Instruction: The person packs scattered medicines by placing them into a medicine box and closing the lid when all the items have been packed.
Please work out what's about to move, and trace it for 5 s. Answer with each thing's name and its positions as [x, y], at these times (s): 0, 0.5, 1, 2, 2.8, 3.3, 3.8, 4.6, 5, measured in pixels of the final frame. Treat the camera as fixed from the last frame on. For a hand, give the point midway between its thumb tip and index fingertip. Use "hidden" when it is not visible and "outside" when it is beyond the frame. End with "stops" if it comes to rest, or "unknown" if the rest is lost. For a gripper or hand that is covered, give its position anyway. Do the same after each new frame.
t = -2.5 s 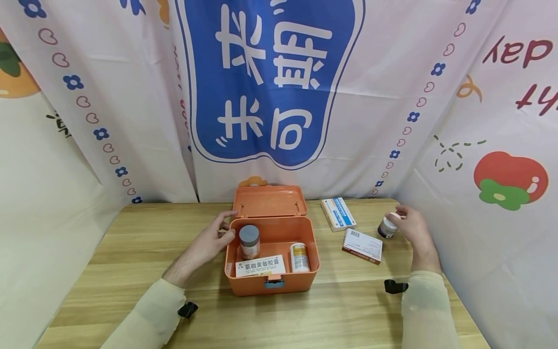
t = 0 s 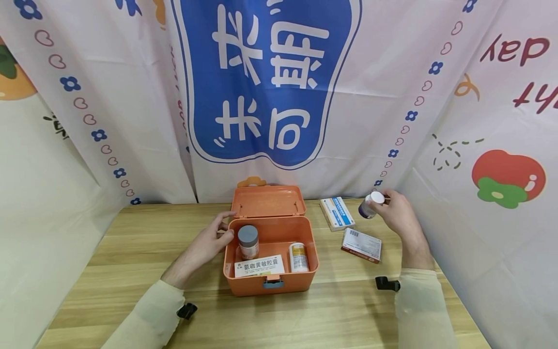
dark medicine bottle with white cap: [371, 205] [362, 202] [352, 201] [331, 201] [314, 206] [304, 211] [295, 218] [280, 232] [278, 237]
right hand: [364, 197] [355, 196] [345, 194] [323, 195] [305, 200] [294, 207] [283, 214] [269, 231] [266, 238]

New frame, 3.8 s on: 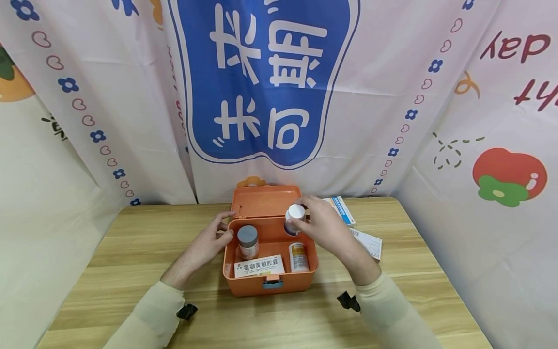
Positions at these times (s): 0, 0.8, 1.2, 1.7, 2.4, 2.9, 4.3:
dark medicine bottle with white cap: [294, 218] [280, 232] [278, 237] [277, 242] stops
right hand: [282, 214] [268, 231] [266, 238] [266, 242] [269, 241] [272, 232] [293, 205]

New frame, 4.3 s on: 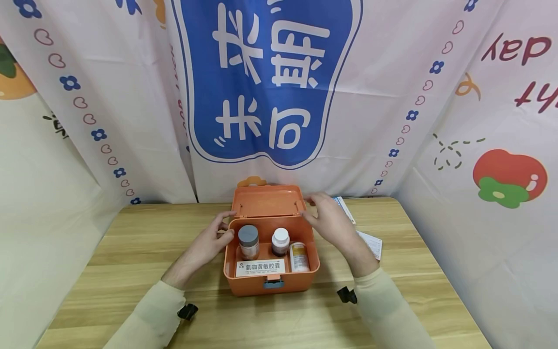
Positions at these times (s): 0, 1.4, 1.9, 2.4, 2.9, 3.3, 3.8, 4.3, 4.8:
blue and white medicine carton: [344, 208] [344, 208] [344, 208] [334, 212] [334, 211] [334, 209] [334, 209] [333, 206] [332, 203]
right hand: [294, 205] [328, 195] [332, 199] [330, 203] [328, 207] [326, 211] [327, 211] [326, 208] [324, 204]

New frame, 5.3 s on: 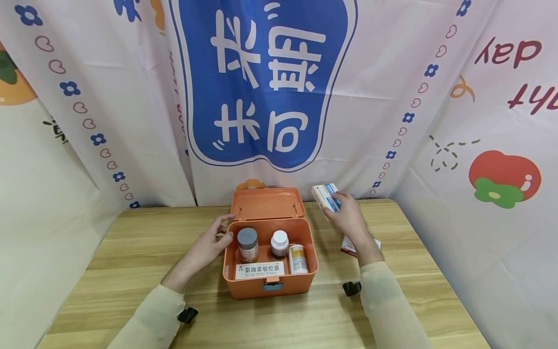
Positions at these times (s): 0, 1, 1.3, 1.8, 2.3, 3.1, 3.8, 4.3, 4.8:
blue and white medicine carton: [328, 198] [322, 191] [320, 191] [312, 194] [302, 200] [291, 210] [282, 225] [277, 235] [273, 245]
right hand: [320, 200] [314, 194] [312, 194] [305, 198] [296, 205] [286, 218] [279, 234] [275, 243] [271, 251]

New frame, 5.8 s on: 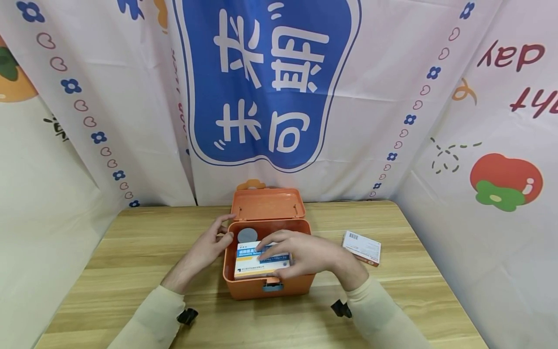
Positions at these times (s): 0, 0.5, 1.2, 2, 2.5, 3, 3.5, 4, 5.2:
blue and white medicine carton: [262, 257] [258, 260] [254, 261] [259, 268] stops

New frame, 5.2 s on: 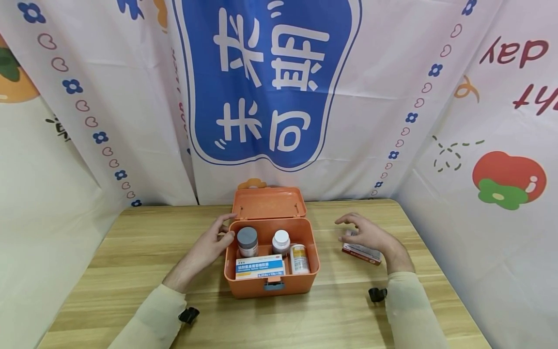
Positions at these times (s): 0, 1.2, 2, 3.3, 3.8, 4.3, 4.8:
white medicine carton with red edge: [361, 249] [362, 249] [349, 243] [338, 233] [338, 231] stops
right hand: [330, 230] [335, 244] [324, 236] [314, 224] [322, 226] [327, 229] [327, 225]

